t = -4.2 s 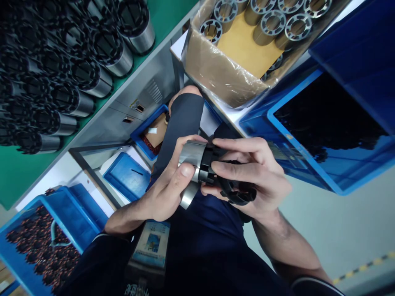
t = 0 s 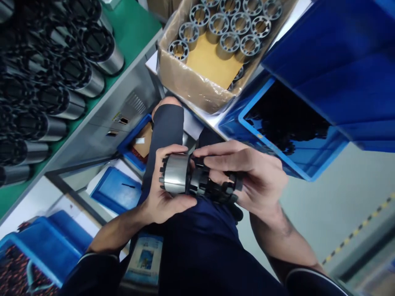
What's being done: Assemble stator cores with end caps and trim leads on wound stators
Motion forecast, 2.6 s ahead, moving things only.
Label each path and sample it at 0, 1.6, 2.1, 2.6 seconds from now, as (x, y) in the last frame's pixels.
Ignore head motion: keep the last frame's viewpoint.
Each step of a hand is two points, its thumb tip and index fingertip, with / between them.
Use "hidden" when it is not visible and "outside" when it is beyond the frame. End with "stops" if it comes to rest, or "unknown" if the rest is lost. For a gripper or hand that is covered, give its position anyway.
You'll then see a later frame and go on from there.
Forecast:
steel stator core: (176, 173) hidden hidden (169, 148)
black plastic end cap: (199, 177) hidden hidden (181, 145)
black plastic end cap: (227, 187) (197, 180) (183, 176) (183, 181)
right hand: (203, 175)/(200, 167) (196, 196)/(195, 169) (182, 195)/(182, 174) (187, 196)/(182, 183)

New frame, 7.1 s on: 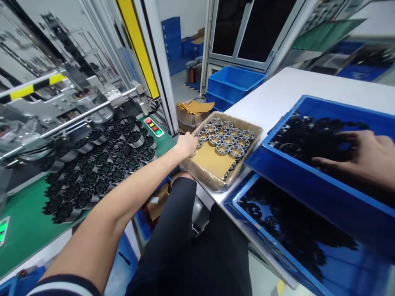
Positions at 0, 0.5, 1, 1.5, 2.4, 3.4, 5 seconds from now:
steel stator core: (190, 150) (194, 151) (222, 172) (190, 249) (166, 230) (169, 227) (168, 206)
steel stator core: (200, 153) (210, 170) (226, 197) (176, 271) (157, 265) (158, 252) (164, 241)
black plastic end cap: hidden hidden hidden (392, 133) (171, 236) (177, 231) (175, 207)
black plastic end cap: hidden hidden hidden hidden (190, 284) (188, 258) (173, 242)
left hand: (198, 149)/(197, 142) (202, 147)/(199, 143) (225, 187)/(227, 169) (184, 247)/(192, 226) (154, 233)/(176, 212) (162, 235)/(179, 212) (154, 194)/(175, 194)
right hand: (307, 148)/(332, 127) (301, 154)/(318, 133) (308, 141)/(322, 139) (364, 131)/(394, 118) (168, 260)/(170, 225) (168, 255)/(173, 221) (169, 266)/(168, 240)

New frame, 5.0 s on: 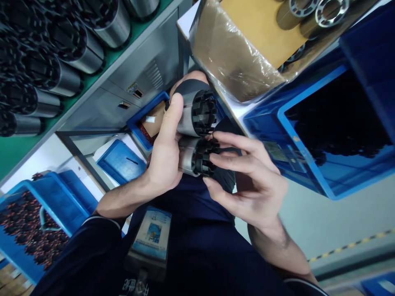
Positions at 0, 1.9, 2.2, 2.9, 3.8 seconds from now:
steel stator core: (187, 113) (205, 158) (203, 155) (198, 146) (211, 149)
steel stator core: (188, 156) (203, 182) (202, 179) (198, 169) (212, 182)
black plastic end cap: (204, 113) hidden hidden (187, 141) (196, 143)
black plastic end cap: hidden hidden hidden (316, 115) (239, 155)
left hand: (163, 90)/(204, 91) (202, 145)/(220, 155) unknown
right hand: (197, 179)/(206, 158) (301, 134)/(290, 134) (273, 111)/(275, 105) (303, 110)/(314, 102) (216, 179)/(267, 144)

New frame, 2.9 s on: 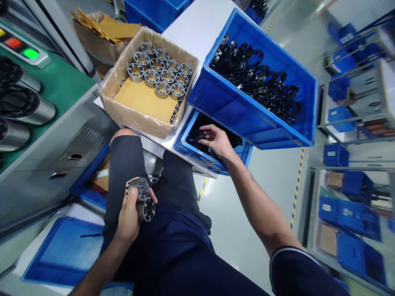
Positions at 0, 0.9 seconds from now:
steel stator core: (139, 189) (122, 200)
steel stator core: (147, 210) (128, 227)
black plastic end cap: (128, 189) (107, 203)
black plastic end cap: (204, 136) (137, 197)
left hand: (138, 182)/(143, 181) (103, 206)/(132, 176)
right hand: (196, 136)/(200, 130) (137, 221)/(138, 188)

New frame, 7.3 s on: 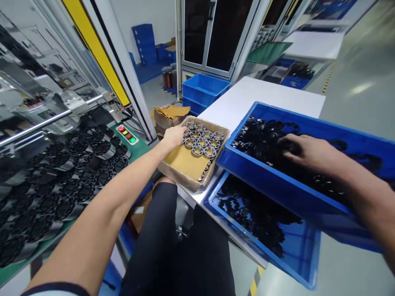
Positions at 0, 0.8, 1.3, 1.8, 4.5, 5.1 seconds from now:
steel stator core: hidden (170, 135) (147, 238) (125, 247) (134, 249) (134, 251)
steel stator core: hidden (180, 144) (138, 280) (125, 294) (130, 284) (128, 288)
black plastic end cap: hidden (301, 143) (165, 245) (133, 248) (144, 248) (146, 251)
black plastic end cap: hidden hidden (194, 250) (156, 248) (157, 257) (160, 260)
left hand: (188, 138)/(185, 133) (176, 137)/(180, 131) (139, 254)/(163, 209) (128, 268)/(152, 219) (135, 269)/(146, 228) (133, 267)/(146, 227)

